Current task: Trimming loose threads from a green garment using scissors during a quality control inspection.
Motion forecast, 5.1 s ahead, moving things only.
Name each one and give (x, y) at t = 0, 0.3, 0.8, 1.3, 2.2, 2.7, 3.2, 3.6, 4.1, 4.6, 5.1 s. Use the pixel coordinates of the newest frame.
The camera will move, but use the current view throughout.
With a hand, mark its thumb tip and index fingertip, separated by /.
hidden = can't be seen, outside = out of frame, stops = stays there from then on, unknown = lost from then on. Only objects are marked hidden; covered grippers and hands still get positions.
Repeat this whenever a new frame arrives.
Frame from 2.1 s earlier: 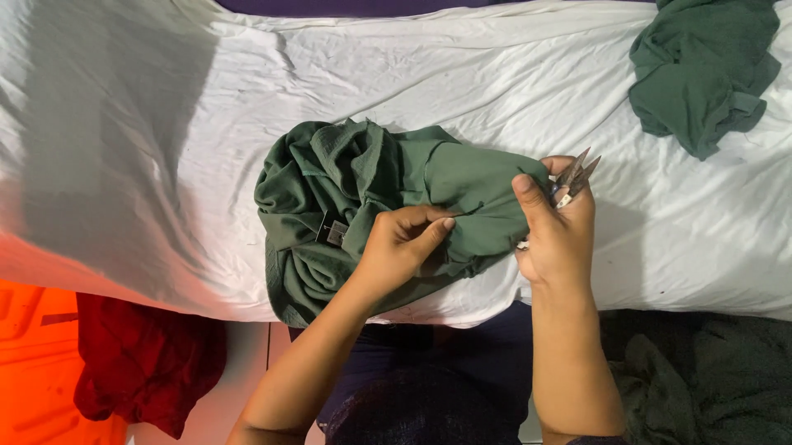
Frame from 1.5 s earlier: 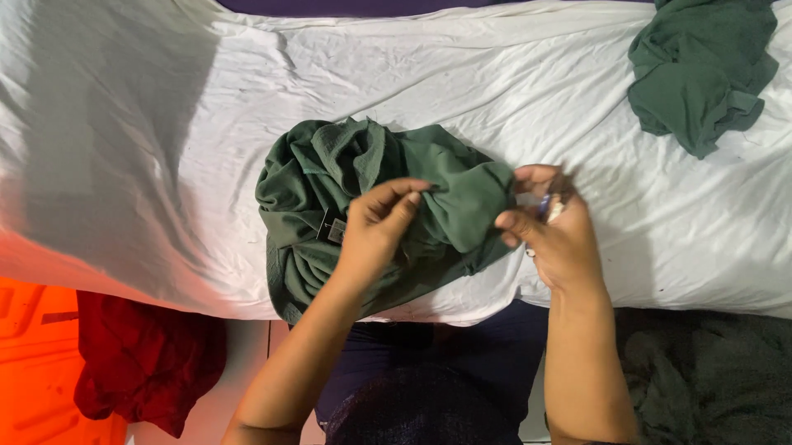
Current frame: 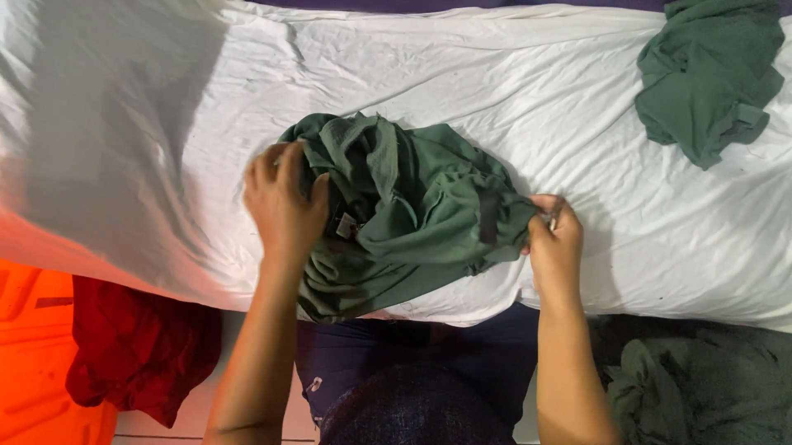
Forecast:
green shirt with hang tag: (396, 213) (388, 210) (359, 218) (385, 217) (383, 224) (360, 213) (354, 209) (363, 212) (368, 218) (371, 221) (360, 217)
small thread scissors: (546, 219) (493, 218) (545, 206) (381, 229) (403, 191) (420, 194) (436, 226) (421, 243) (495, 226) (502, 241) (482, 242)
left hand: (325, 178)/(302, 145) (274, 174)/(277, 171) (206, 186)/(223, 180) (285, 228)/(308, 227) (226, 222)/(322, 164) (145, 161)/(133, 144) (100, 168)/(85, 150) (179, 194)/(143, 189) (152, 213)/(124, 208) (208, 216)/(188, 197) (121, 177)/(123, 182)
right hand: (529, 212)/(529, 204) (465, 226)/(483, 205) (521, 206)/(524, 191) (348, 234)/(352, 222) (370, 193)/(376, 184) (379, 199)/(381, 198) (433, 231)/(437, 238) (389, 254)/(404, 233) (462, 228)/(465, 218) (469, 250)/(471, 223) (444, 240)/(448, 241)

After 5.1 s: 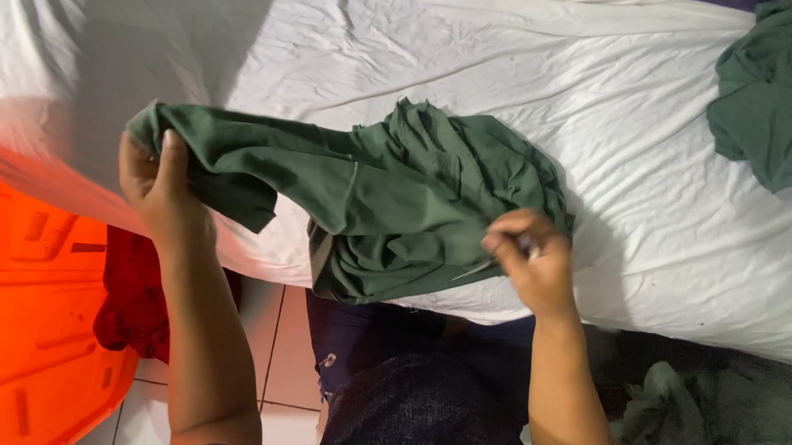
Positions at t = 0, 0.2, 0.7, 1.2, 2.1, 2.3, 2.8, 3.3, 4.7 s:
green shirt with hang tag: (402, 201) (420, 204) (421, 198) (427, 191) (424, 182) (421, 172) (453, 156) (439, 115) (415, 137)
small thread scissors: (528, 242) (519, 231) (568, 141) (588, 124) hidden hidden (656, 220) (658, 125) (640, 206)
left hand: (170, 134)/(171, 140) (252, 132)/(207, 120) (401, 164)/(399, 164) (393, 141)/(377, 103) (376, 302)/(384, 274) (381, 257)/(381, 258) (270, 168)/(276, 133) (279, 75)/(282, 38) (244, 116)/(242, 110)
right hand: (487, 235)/(492, 237) (484, 224)/(483, 221) (543, 132)/(550, 135) (544, 117)/(562, 105) (485, 276)/(503, 257) (448, 303)/(464, 252) (572, 218)/(628, 198) (627, 127)/(631, 114) (603, 201)/(611, 186)

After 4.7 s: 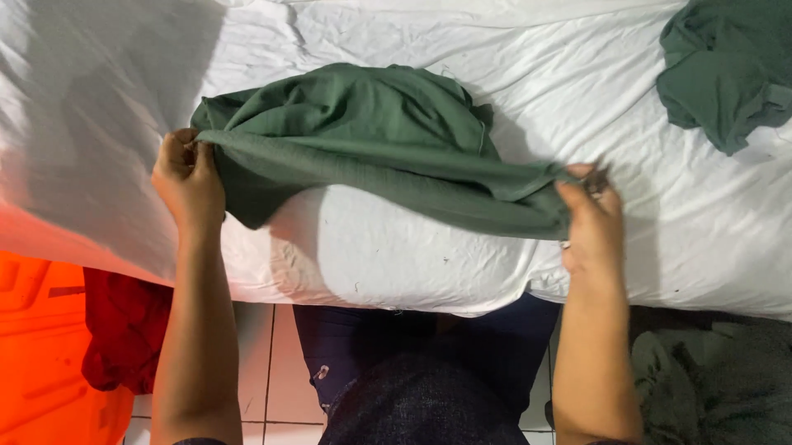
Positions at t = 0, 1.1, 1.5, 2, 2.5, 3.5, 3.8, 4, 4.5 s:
green shirt with hang tag: (371, 142) (354, 150) (355, 157) (358, 160) (359, 161) (353, 160) stops
small thread scissors: (595, 184) (535, 244) (509, 281) (490, 289) (494, 279) (477, 271) (474, 270) (474, 272) hidden
left hand: (201, 141)/(197, 136) (417, 253)/(420, 246) (433, 266)/(430, 247) (427, 275)/(414, 271) (415, 285)/(409, 272) (402, 274)/(408, 250) (400, 275)/(408, 253) (421, 264)/(414, 248) (432, 270)/(429, 254)
right hand: (560, 183)/(566, 168) (504, 247)/(514, 219) (479, 272)/(479, 277) (468, 284)/(467, 286) (455, 265)/(474, 290) (446, 256)/(446, 242) (459, 254)/(455, 259) (457, 255)/(454, 262) (430, 260)/(429, 262)

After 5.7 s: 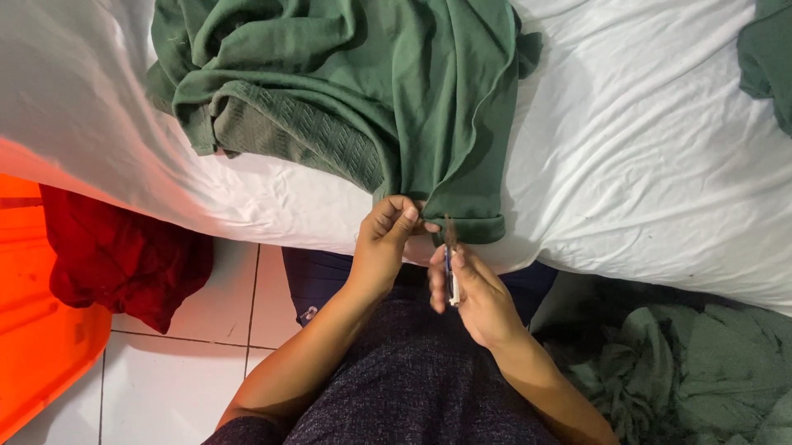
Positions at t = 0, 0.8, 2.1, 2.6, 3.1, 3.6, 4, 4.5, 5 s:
small thread scissors: (452, 262) (433, 249) (431, 239) (435, 245) (474, 248) (491, 240) (506, 228) (518, 227) (523, 220)
left hand: (414, 204)/(422, 212) (416, 210)/(420, 219) (414, 216)/(420, 229) (410, 214)/(414, 223) (434, 240)/(425, 242) (436, 222)/(431, 216) (389, 213)/(396, 208) (399, 212)/(386, 196) (434, 239)/(411, 214)
right hand: (458, 255)/(428, 259) (438, 237)/(416, 255) (436, 232)/(420, 250) (443, 237)/(423, 257) (449, 230)/(465, 213) (464, 236)/(464, 237) (481, 226)/(480, 226) (497, 224)/(496, 227) (499, 221)/(500, 229)

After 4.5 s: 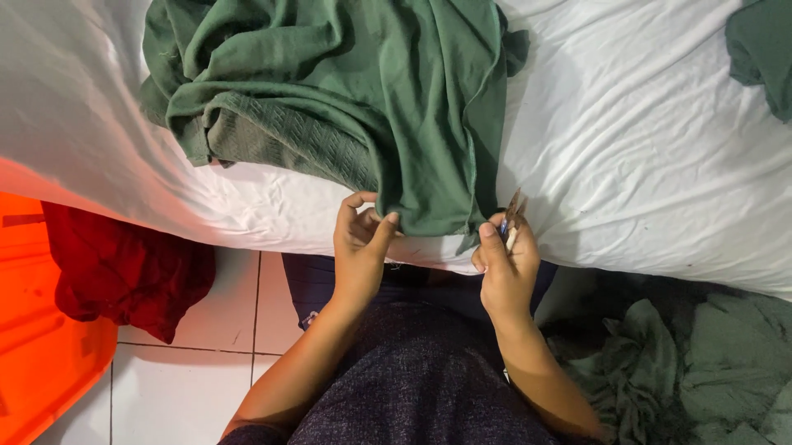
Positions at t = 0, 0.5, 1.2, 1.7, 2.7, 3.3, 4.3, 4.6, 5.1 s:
small thread scissors: (510, 225) (514, 218) (500, 214) (483, 244) (500, 247) (485, 244) (489, 221) (481, 218) (501, 223)
left hand: (392, 215)/(379, 200) (428, 240)/(404, 217) (423, 235)/(426, 223) (412, 224)/(394, 190) (414, 201)/(403, 190) (448, 229)/(443, 225) (448, 220)/(427, 207) (447, 224)/(426, 210) (432, 221)/(402, 193)
right hand: (490, 223)/(488, 226) (490, 220)/(491, 228) (474, 212)/(473, 219) (470, 255)/(458, 247) (465, 245)/(471, 243) (440, 252)/(465, 248) (461, 224)/(463, 224) (465, 212)/(463, 220) (483, 221)/(474, 228)

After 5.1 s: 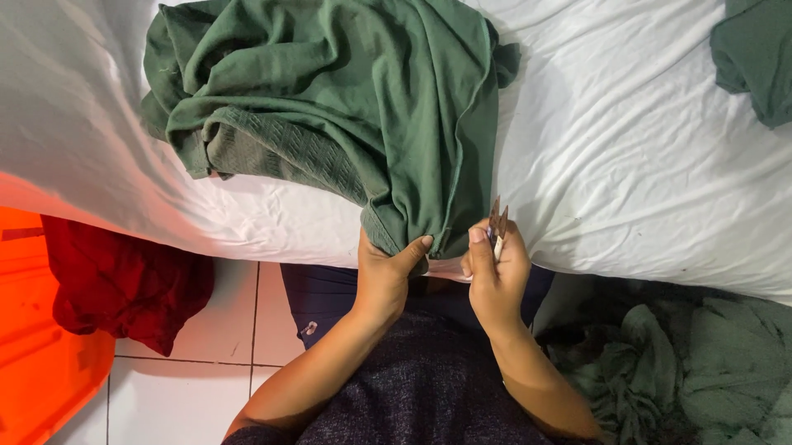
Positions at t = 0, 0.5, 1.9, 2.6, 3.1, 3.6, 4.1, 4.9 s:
small thread scissors: (496, 231) (481, 220) (424, 273) (419, 270) (415, 275) (415, 268) (412, 264) (460, 258)
left hand: (429, 229)/(399, 202) (415, 232)/(369, 205) (402, 223)/(400, 233) (393, 220)/(397, 230) (395, 222)/(400, 239) (389, 226)/(395, 236) (393, 225)/(401, 238) (390, 232)/(399, 239)
right hand: (479, 230)/(470, 236) (466, 218)/(461, 235) (432, 264)/(405, 275) (424, 264)/(401, 270) (419, 266)/(397, 275) (418, 257)/(399, 267) (414, 249)/(398, 259) (450, 254)/(445, 249)

